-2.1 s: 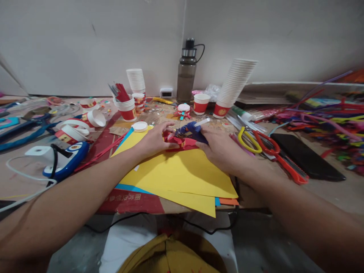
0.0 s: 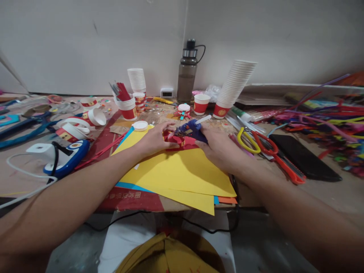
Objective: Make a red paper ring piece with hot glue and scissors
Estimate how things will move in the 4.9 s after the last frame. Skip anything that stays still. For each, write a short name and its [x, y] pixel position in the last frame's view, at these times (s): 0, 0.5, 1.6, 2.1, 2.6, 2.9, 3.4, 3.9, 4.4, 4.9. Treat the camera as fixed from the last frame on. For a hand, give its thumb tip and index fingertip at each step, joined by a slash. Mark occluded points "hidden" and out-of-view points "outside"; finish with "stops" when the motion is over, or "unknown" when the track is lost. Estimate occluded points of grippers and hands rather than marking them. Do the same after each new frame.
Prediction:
blue hot glue gun: [192, 129] [200, 127] [214, 116] [215, 115] [216, 116] [217, 115] [219, 115] [205, 128] [204, 130] [200, 133]
red paper with paper cup ring: [181, 141] [182, 140] [171, 137] [175, 140] [175, 135] [178, 140] [180, 145] [180, 146] stops
left hand: [179, 146]/[178, 124] [179, 146]/[177, 123] [158, 146]/[160, 135] [169, 139]/[165, 141] [171, 128]/[166, 133] [171, 135]/[163, 143] [175, 136]/[175, 129] [178, 143]/[174, 136] [177, 145]/[176, 134] [177, 145]/[177, 133]
right hand: [197, 140]/[194, 131] [203, 138]/[201, 131] [210, 130]/[210, 127] [211, 130]/[210, 127] [212, 129]/[211, 127] [213, 129]/[212, 126] [214, 128]/[211, 118] [206, 140]/[204, 135] [205, 142]/[205, 139] [201, 143]/[199, 136]

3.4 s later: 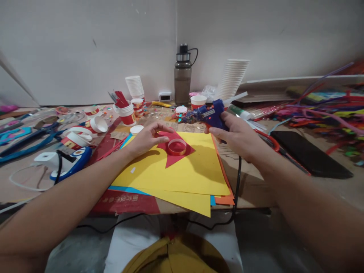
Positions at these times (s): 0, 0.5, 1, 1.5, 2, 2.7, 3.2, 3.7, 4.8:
blue hot glue gun: [212, 115] [200, 129] [199, 131] [196, 134] [193, 136] [192, 135] [192, 135] [197, 132] [190, 138]
left hand: [171, 139]/[171, 132] [174, 146]/[171, 138] [173, 147]/[172, 136] [173, 148]/[174, 136] [173, 148]/[174, 134] [173, 149]/[175, 134] [172, 149]/[175, 133] [177, 151]/[175, 129] [186, 155]/[179, 134]
right hand: [208, 128]/[205, 119] [201, 141]/[199, 136] [201, 143]/[201, 140] [196, 144]/[195, 137] [200, 144]/[198, 141] [193, 145]/[190, 138] [195, 145]/[194, 140] [202, 142]/[197, 134] [196, 146]/[191, 141]

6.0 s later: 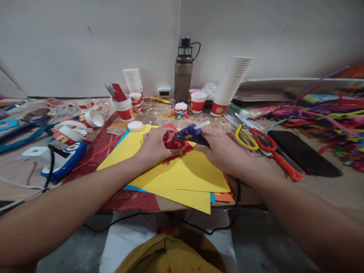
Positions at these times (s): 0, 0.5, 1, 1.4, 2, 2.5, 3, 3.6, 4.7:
blue hot glue gun: [192, 133] [190, 136] [191, 134] [193, 134] [196, 132] [198, 132] [201, 130] [201, 129] [199, 132]
left hand: [184, 152]/[175, 134] [184, 152]/[176, 135] [184, 152]/[175, 134] [184, 152]/[174, 133] [180, 154]/[177, 133] [172, 136]/[180, 131] [173, 134]/[169, 132] [174, 142]/[179, 122] [176, 149]/[180, 126]
right hand: [196, 143]/[192, 137] [192, 145]/[191, 142] [195, 142]/[192, 138] [198, 143]/[195, 138] [198, 143]/[196, 137] [200, 141]/[199, 137] [205, 139]/[201, 134] [204, 140]/[201, 134] [202, 141]/[198, 137]

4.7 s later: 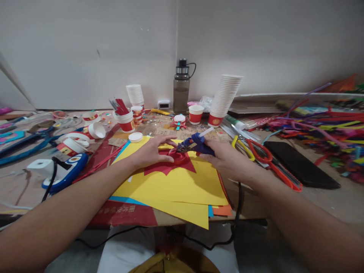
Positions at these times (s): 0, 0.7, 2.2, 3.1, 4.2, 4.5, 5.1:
blue hot glue gun: [196, 144] [195, 145] [188, 148] [188, 147] [189, 147] [190, 146] [198, 142]
left hand: [174, 160]/[178, 137] [175, 161]/[178, 138] [174, 161]/[177, 136] [175, 162]/[177, 136] [175, 161]/[177, 137] [174, 161]/[177, 137] [166, 152]/[170, 142]
right hand: [199, 153]/[196, 148] [196, 154]/[195, 150] [194, 156]/[192, 155] [196, 156]/[193, 153] [192, 158]/[190, 155] [196, 155]/[193, 152] [201, 153]/[200, 149]

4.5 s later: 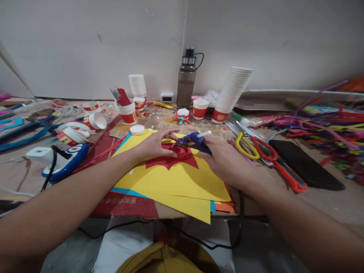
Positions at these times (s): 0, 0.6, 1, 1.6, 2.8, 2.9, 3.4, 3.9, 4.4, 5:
blue hot glue gun: [195, 141] [203, 137] [203, 137] [210, 128] [213, 126] [213, 126] [206, 132] [214, 126] [211, 127] [205, 131]
red paper with paper cup ring: [176, 156] [173, 155] [173, 154] [170, 139] [184, 143] [184, 143] [181, 142] [184, 143] [182, 141] [186, 143]
left hand: [177, 155]/[180, 131] [169, 146]/[173, 136] [166, 159]/[165, 145] [171, 139]/[175, 129] [181, 149]/[187, 127] [181, 150]/[187, 127] [179, 146]/[185, 125] [181, 146]/[184, 122] [180, 143]/[182, 123] [183, 147]/[187, 123]
right hand: [200, 150]/[197, 146] [206, 148]/[204, 144] [205, 148]/[203, 144] [208, 140]/[204, 126] [209, 137]/[206, 124] [209, 137]/[206, 125] [205, 144]/[200, 129] [210, 137]/[207, 123] [208, 138]/[206, 126] [205, 143]/[202, 135]

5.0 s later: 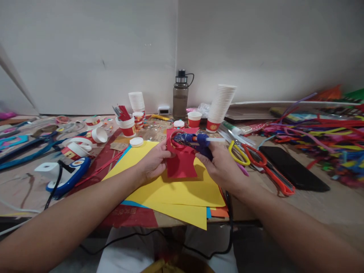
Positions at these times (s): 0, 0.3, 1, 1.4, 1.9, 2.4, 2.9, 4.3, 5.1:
red paper with paper cup ring: [181, 153] [178, 150] [173, 145] [178, 150] [180, 156] [175, 151] [182, 158] [183, 153] [179, 148]
left hand: [178, 157]/[181, 135] [176, 155]/[177, 134] [173, 151]/[169, 131] [176, 149]/[176, 133] [167, 136]/[172, 138] [163, 133]/[167, 136] [171, 139]/[175, 139] [171, 139]/[176, 138] [166, 147]/[169, 138]

